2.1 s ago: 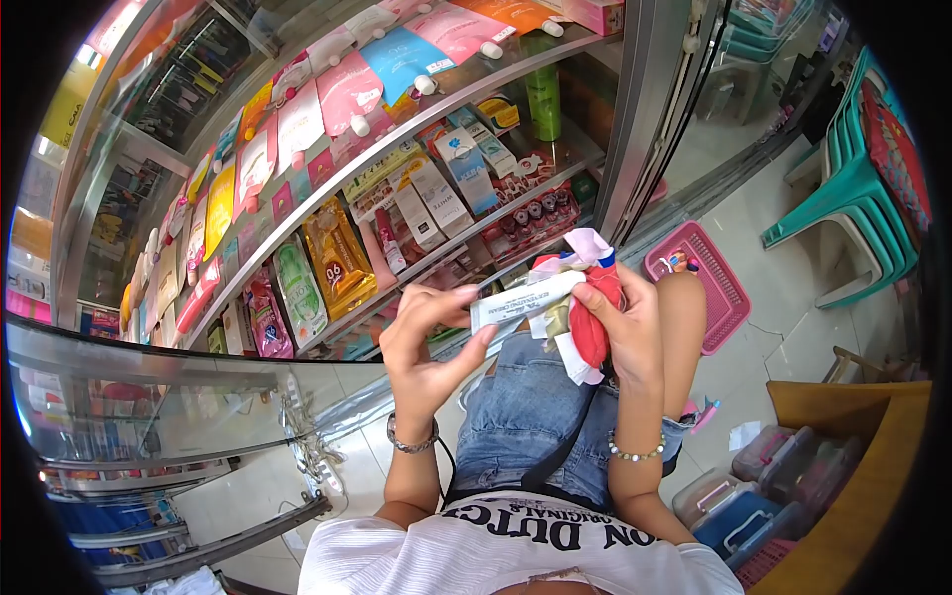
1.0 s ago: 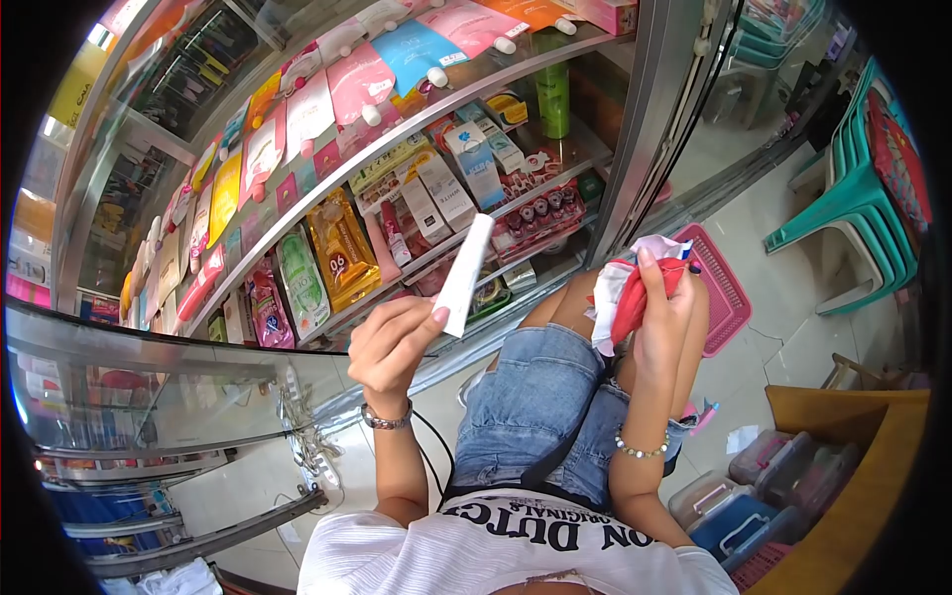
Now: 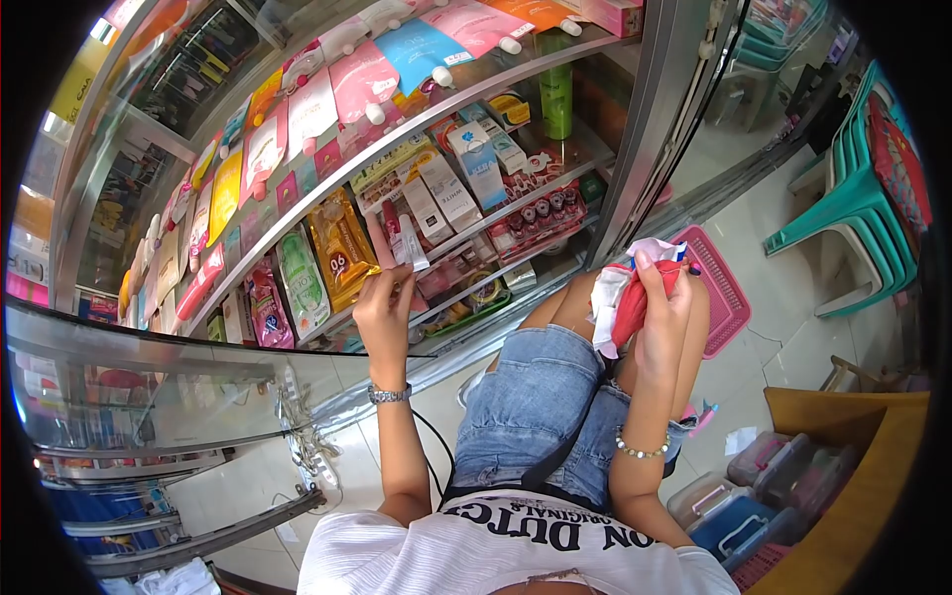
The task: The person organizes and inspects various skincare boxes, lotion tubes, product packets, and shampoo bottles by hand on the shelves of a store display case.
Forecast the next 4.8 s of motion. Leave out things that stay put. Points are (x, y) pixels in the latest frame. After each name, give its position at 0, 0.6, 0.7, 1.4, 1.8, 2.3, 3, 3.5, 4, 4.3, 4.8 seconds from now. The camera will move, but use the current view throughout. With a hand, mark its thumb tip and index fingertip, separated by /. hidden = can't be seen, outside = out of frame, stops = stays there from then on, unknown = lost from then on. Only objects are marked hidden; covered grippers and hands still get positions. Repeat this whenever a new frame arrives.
dark pink and white tube: (394, 228) (394, 228) (394, 228) (394, 228) (394, 228) (394, 228) (394, 228) (394, 228) (394, 228) (400, 232) (406, 249)
left hand: (409, 278)/(402, 274) (422, 272)/(412, 255) (424, 270)/(412, 253) (425, 264)/(408, 240) (425, 263)/(411, 239) (420, 259)/(411, 239) (420, 257)/(409, 238) (420, 257)/(399, 236) (423, 262)/(397, 244) (427, 269)/(400, 244) (419, 286)/(401, 258)

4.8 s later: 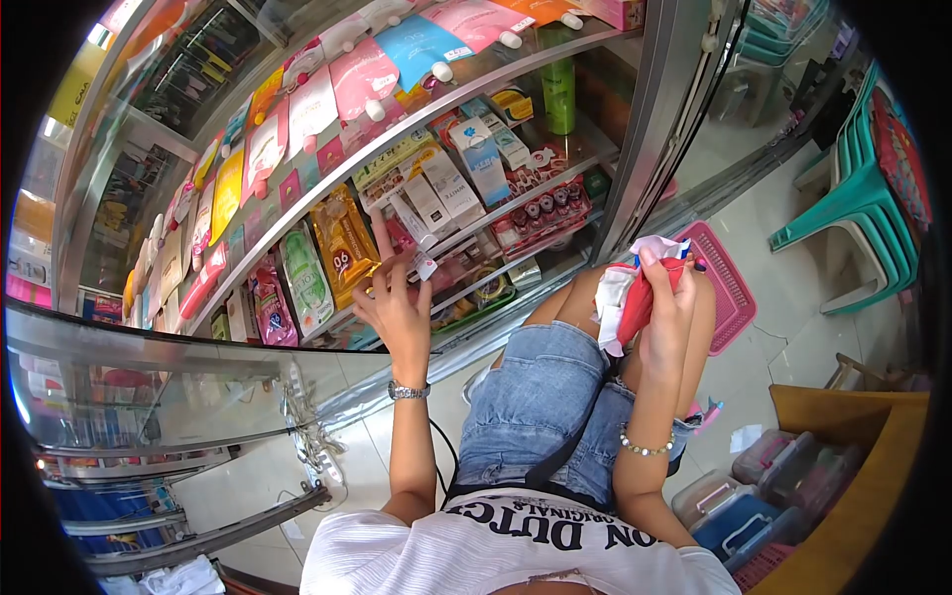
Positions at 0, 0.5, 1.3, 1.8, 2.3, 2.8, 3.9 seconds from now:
red and white cleaning cloth: (637, 295) (622, 289) (620, 299) (636, 291) (634, 298) (631, 304) (544, 344)
dark pink and white tube: (408, 245) (387, 243) (599, 287) (590, 295) (587, 304) (583, 313) (518, 303)
left hand: (423, 283)/(404, 255) (405, 272)/(391, 259) (557, 378)/(557, 375) (592, 351)/(588, 330) (587, 357)/(583, 339) (590, 348)/(584, 333) (527, 320)/(509, 284)
right hand: (649, 247)/(648, 246) (649, 246)/(636, 235) (641, 261)/(608, 257) (676, 252)/(652, 236) (669, 263)/(655, 246) (655, 268)/(636, 253) (539, 311)/(537, 298)

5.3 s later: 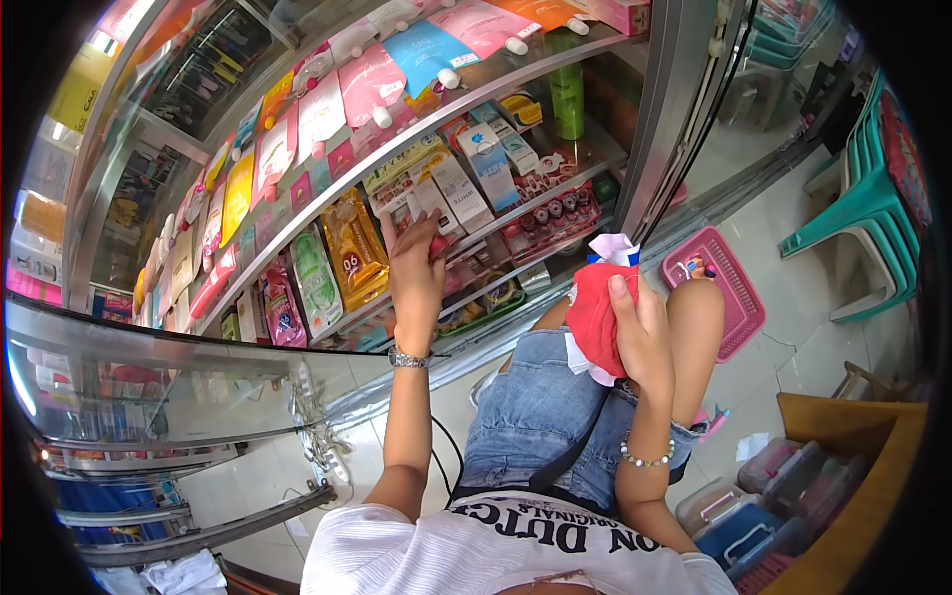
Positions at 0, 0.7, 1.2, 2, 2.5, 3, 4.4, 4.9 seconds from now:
dark pink and white tube: (433, 244) (424, 253) (425, 260) (423, 249) (416, 241) (415, 240) (406, 235) (406, 235)
left hand: (436, 249)/(438, 214) (435, 259)/(422, 229) (434, 271)/(422, 242) (425, 263)/(422, 222) (422, 262)/(421, 226) (421, 264)/(420, 229) (396, 217)/(374, 214) (399, 226)/(384, 212)

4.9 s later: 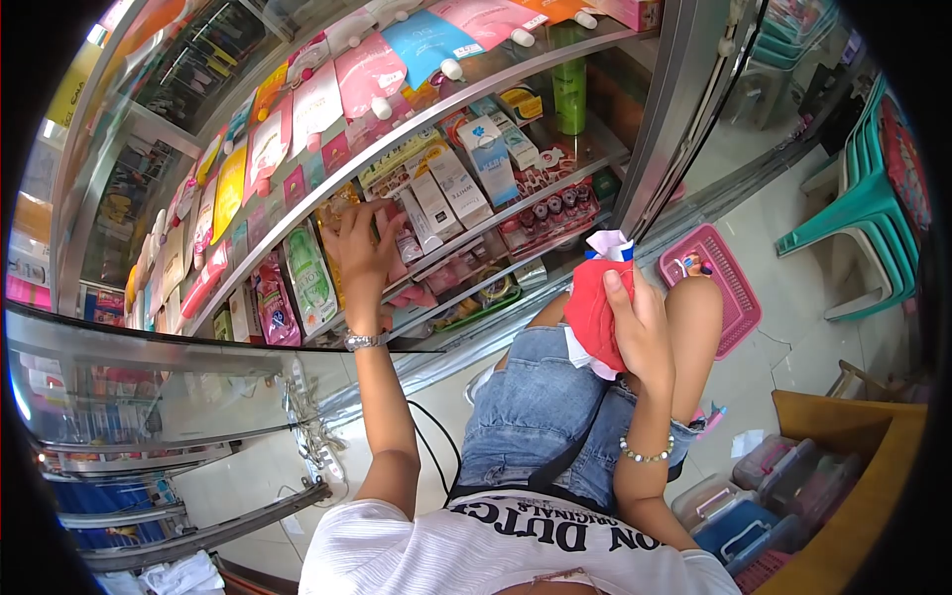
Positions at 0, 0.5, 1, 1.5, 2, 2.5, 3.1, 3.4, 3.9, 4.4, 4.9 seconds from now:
red and white cleaning cloth: (598, 306) (597, 307) (595, 308) (597, 308) (595, 308) (597, 310) (597, 310) (580, 298) (627, 294) stops
dark pink and white tube: (405, 235) (405, 235) (405, 235) (405, 235) (405, 235) (405, 235) (405, 235) (405, 235) (398, 214) (398, 229) (398, 229)
slim pale pink tube: (393, 257) (393, 257) (393, 257) (393, 257) (393, 257) (393, 257) (379, 248) (437, 263) (621, 294) stops
left hand: (396, 221)/(381, 207) (408, 249)/(391, 212) (413, 252)/(393, 213) (407, 250)/(389, 214) (400, 267)/(382, 242) (400, 271)/(377, 269) (386, 271)/(372, 271) (436, 298)/(433, 291) (426, 241)/(413, 219) (438, 241)/(413, 214) (440, 238)/(411, 215)
right hand: (608, 271)/(603, 266) (606, 272)/(601, 267) (604, 274)/(603, 266) (604, 274)/(607, 264) (602, 275)/(600, 270) (606, 277)/(604, 268) (605, 277)/(606, 267) (599, 265)/(571, 260) (663, 249)/(643, 241) (664, 250)/(641, 248) (670, 251)/(647, 250)

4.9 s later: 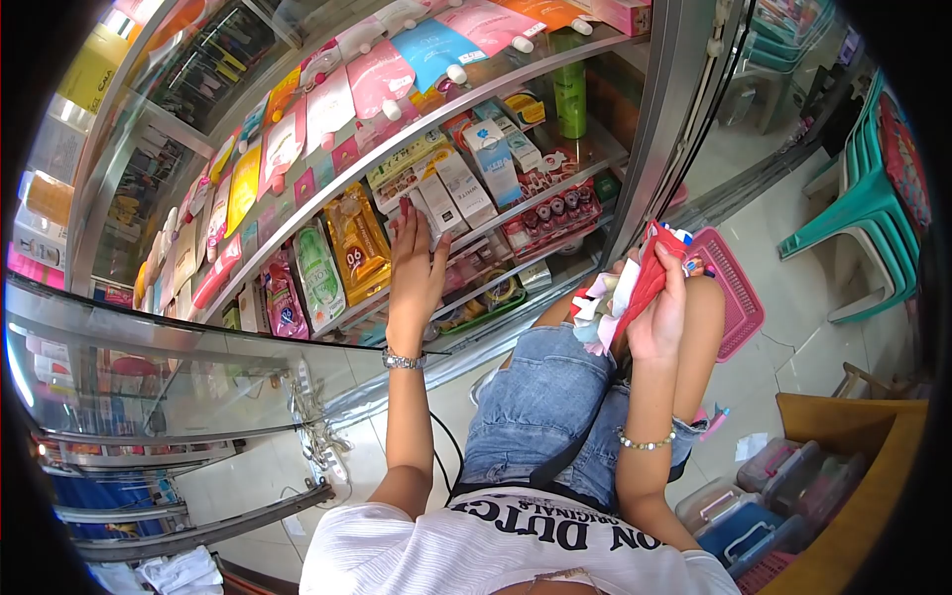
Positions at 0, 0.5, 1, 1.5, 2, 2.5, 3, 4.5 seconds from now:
red and white cleaning cloth: (628, 289) (632, 300) (586, 290) (633, 315) (634, 315) (508, 344) (499, 335) (586, 272)
slim pale pink tube: (625, 287) (627, 310) (618, 315) (608, 319) (589, 371) (539, 347) (491, 323) (388, 250)
left hand: (446, 236)/(418, 214) (429, 243)/(433, 234) (573, 330)/(554, 284) (593, 360)/(580, 324) (579, 384)/(559, 414) (519, 356)/(534, 361) (496, 371)/(504, 366) (401, 281)/(407, 291)
right hand: (667, 246)/(644, 245) (671, 255)/(637, 254) (597, 258)/(595, 229) (654, 267)/(642, 258) (670, 260)/(645, 254) (517, 305)/(507, 263) (494, 290)/(487, 280) (620, 219)/(600, 210)

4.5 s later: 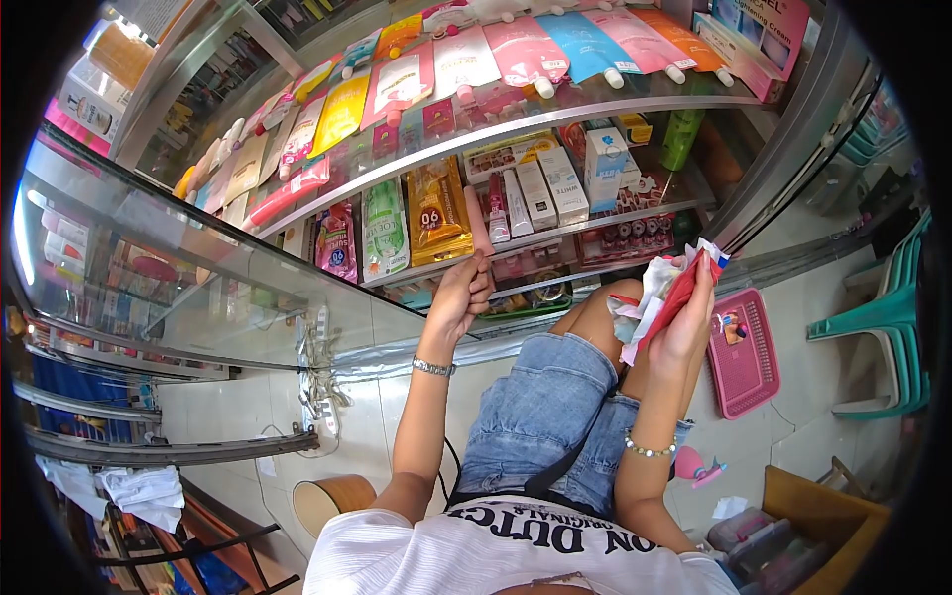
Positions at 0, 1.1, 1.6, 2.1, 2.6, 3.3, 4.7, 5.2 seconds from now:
red and white cleaning cloth: (665, 300) (663, 301) (663, 300) (667, 298) (668, 298) (666, 299) (644, 300) (625, 288)
gold wipes packet: (437, 213) (437, 213) (437, 213) (437, 213) (439, 210) (435, 208) (409, 226) (414, 297)
left hand: (478, 256)/(482, 268) (473, 248)/(469, 276) (468, 252)/(465, 281) (453, 265)/(445, 253) (450, 265)/(440, 253) (430, 255)/(428, 245) (370, 243)/(361, 239) (330, 273)/(323, 275)
right hand: (710, 261)/(691, 247) (709, 259)/(687, 249) (707, 261)/(686, 250) (709, 261)/(687, 252) (709, 261)/(685, 253) (714, 262)/(688, 254) (687, 254)/(662, 249) (672, 255)/(648, 237)

